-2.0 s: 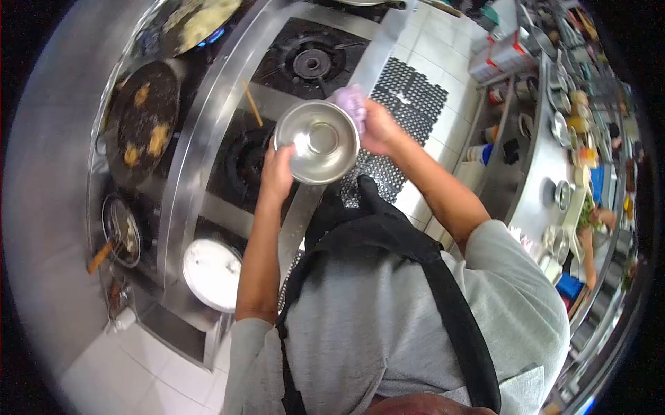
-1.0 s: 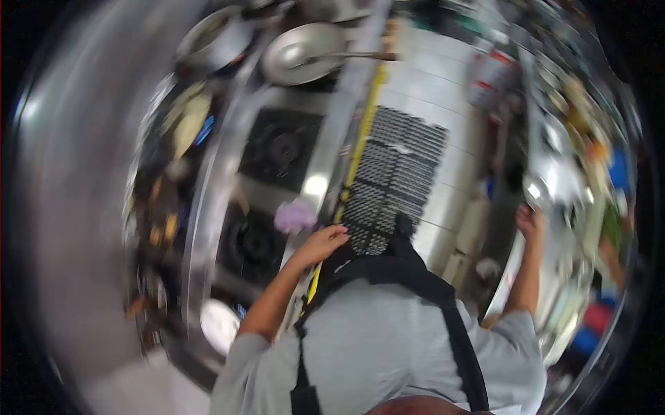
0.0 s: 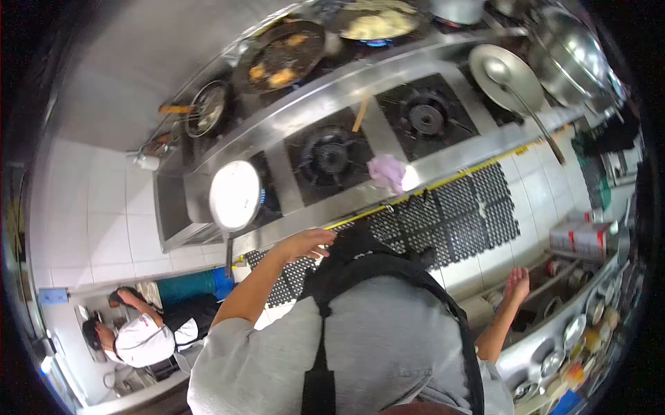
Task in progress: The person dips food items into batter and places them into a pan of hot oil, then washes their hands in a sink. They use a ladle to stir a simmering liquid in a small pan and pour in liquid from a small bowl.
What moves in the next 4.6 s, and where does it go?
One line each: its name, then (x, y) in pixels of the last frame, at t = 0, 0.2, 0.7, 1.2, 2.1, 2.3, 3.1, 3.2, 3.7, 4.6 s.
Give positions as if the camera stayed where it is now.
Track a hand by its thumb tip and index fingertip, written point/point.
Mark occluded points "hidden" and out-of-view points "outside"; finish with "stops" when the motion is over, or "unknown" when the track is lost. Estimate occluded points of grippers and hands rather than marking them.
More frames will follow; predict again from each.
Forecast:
wooden chopsticks: (361, 114) (361, 114) (360, 107) (366, 105) (373, 119) (380, 112) (380, 121) (375, 126) hidden hidden
metal-handled mesh strainer: (209, 108) (209, 108) (209, 108) (209, 108) (186, 107) (187, 108) (187, 101) (195, 89) (275, 70) (154, 301)
left hand: (328, 235)/(332, 234) (280, 190)/(289, 189) (175, 124)/(181, 126) (172, 114)/(177, 117) (188, 128)/(188, 118) (191, 129)/(194, 119) (214, 137)/(219, 140) (222, 136)/(229, 139) (316, 123)/(315, 112) (370, 414)/(367, 408)
right hand: (526, 271)/(522, 267) (440, 195)/(442, 192) (346, 115)/(358, 116) (358, 116)/(365, 118) (370, 134)/(374, 133) (376, 130)/(381, 130) (377, 138)/(380, 136) (377, 140)/(379, 135) (321, 154)/(315, 139) (261, 258)/(248, 253)

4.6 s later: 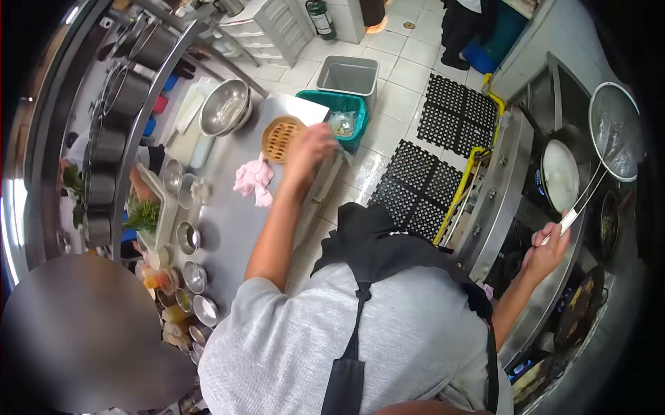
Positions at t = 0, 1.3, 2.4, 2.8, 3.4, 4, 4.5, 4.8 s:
metal-handled mesh strainer: (615, 131) (586, 349) (586, 301) (588, 308) (580, 337) (590, 365) (580, 341) (584, 335)
steel colander bowl: (224, 107) hidden (375, 107) (400, 119) (574, 248) (589, 347) (587, 290) (438, 130)
golden fried fritters: (579, 299) (579, 299) (590, 298) (591, 307) (584, 337) (585, 323) (570, 271) (437, 143)
left hand: (328, 130)/(330, 126) (298, 144)/(297, 148) (339, 122)/(342, 132) (362, 128)/(360, 135) (543, 198)/(543, 198) (589, 310)/(583, 309) (555, 232)/(554, 233) (376, 135)/(377, 136)
right hand: (560, 225)/(565, 212) (560, 360)/(556, 362) (577, 318)/(578, 314) (579, 321)/(581, 321) (559, 364)/(560, 362) (547, 400)/(550, 393) (548, 382)/(552, 373) (560, 362)/(564, 351)

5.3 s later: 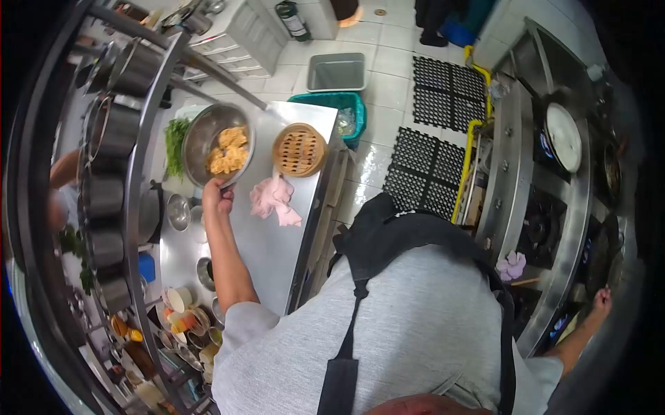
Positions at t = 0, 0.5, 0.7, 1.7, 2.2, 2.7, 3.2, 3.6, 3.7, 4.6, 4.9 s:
purple cloth: (511, 266) (511, 266) (511, 266) (511, 266) (511, 266) (511, 266) (511, 266) (511, 266) (511, 266) (548, 278) (529, 265)
wooden chopsticks: (525, 281) (525, 281) (525, 281) (528, 279) (528, 290) (560, 350) hidden hidden hidden hidden hidden
metal-handled mesh strainer: (615, 270) (612, 268) (611, 268) (602, 299) (588, 354) (569, 372) (564, 360) (570, 340) stops
steel colander bowl: (218, 145) (231, 128) (257, 136) hidden hidden hidden hidden hidden hidden hidden hidden
golden fried fritters: (229, 150) (237, 132) (256, 136) hidden hidden hidden hidden hidden hidden hidden hidden
left hand: (222, 180)/(224, 176) (240, 152)/(245, 154) (320, 101)/(316, 99) (520, 294)/(523, 285) (528, 293)/(529, 288) (575, 338)/(577, 338) (526, 285)/(527, 282) (474, 205)/(473, 202) (477, 197)/(470, 192) (442, 179)/(431, 177) (436, 181)/(425, 181)
right hand: (608, 291)/(608, 283) (605, 293)/(606, 286) (603, 295)/(604, 291) (587, 324)/(588, 318) (561, 389)/(564, 381) (542, 399)/(546, 392) (539, 389)/(543, 383) (555, 363)/(557, 358) (552, 359)/(553, 355) (548, 292)/(553, 290) (529, 278)/(535, 275)

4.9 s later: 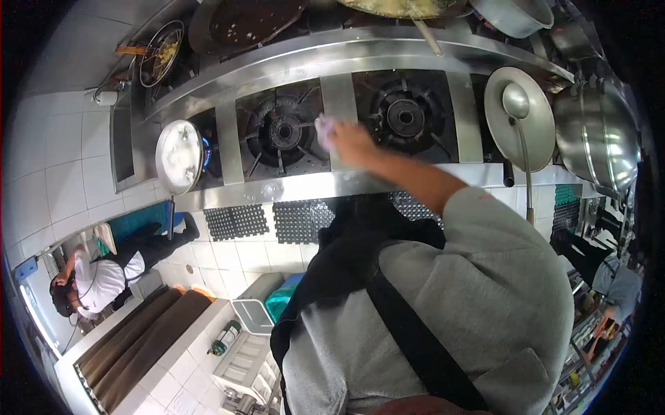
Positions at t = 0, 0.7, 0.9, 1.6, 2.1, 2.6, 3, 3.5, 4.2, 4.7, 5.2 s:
purple cloth: (326, 132) (344, 151) (345, 150) (356, 151) stops
long steel ladle: (525, 154) (525, 154) (525, 154) (522, 162) (528, 171) (197, 185) (197, 172) (181, 200) (184, 204) (180, 202) (184, 211)
left hand: (293, 302)/(297, 303) (281, 281)/(287, 280) (271, 272)/(276, 272) (241, 260)/(244, 257) (255, 287)/(258, 285) (218, 256)/(219, 251) (218, 266)/(224, 264) (214, 259)/(218, 255) (169, 224)/(174, 220) (181, 244)/(194, 241) (227, 266)/(237, 266)
right hand: (337, 145)/(330, 134) (348, 162)/(338, 152) (357, 168)/(347, 156) (525, 210)/(520, 211) (491, 237)/(485, 223) (204, 241)/(206, 234) (199, 214)/(206, 206) (173, 229)/(179, 226) (180, 235)/(185, 241) (172, 236)/(178, 234) (180, 242)/(185, 240)

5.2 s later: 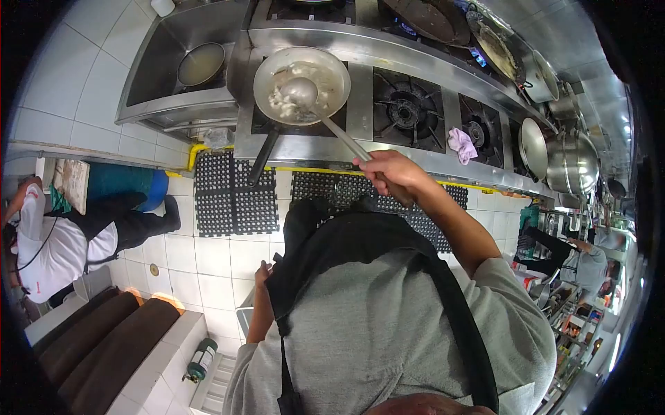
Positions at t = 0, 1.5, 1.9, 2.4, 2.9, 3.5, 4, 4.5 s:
long steel ladle: (343, 137) (357, 128) (374, 101) (340, 132) (363, 106) (364, 133) (368, 134) (369, 118)
right hand: (366, 166)/(363, 168) (380, 153)/(370, 156) (394, 149)/(396, 142) (362, 149)/(351, 155) (389, 152)/(393, 131) (396, 155)/(375, 155) (397, 153)/(377, 154) (386, 159)/(382, 158)

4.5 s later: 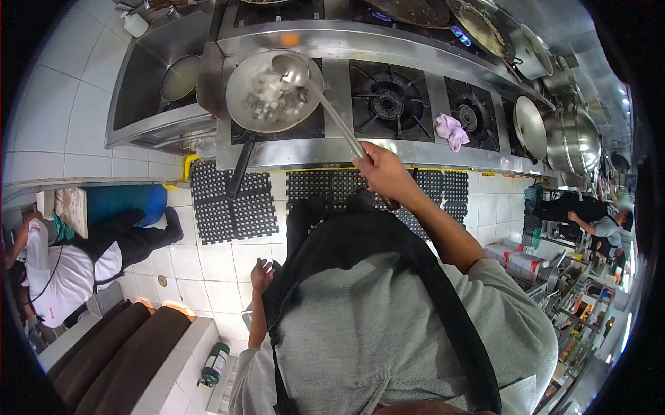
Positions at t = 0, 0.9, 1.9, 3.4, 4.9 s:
left hand: (256, 257)/(265, 260) (252, 257)/(261, 259) (252, 260)/(262, 261) (261, 263)/(266, 263) (475, 206)/(467, 203)
right hand: (357, 161)/(355, 159) (371, 131)/(349, 138) (369, 121)/(350, 129) (354, 148)/(353, 126) (504, 304)/(500, 300)

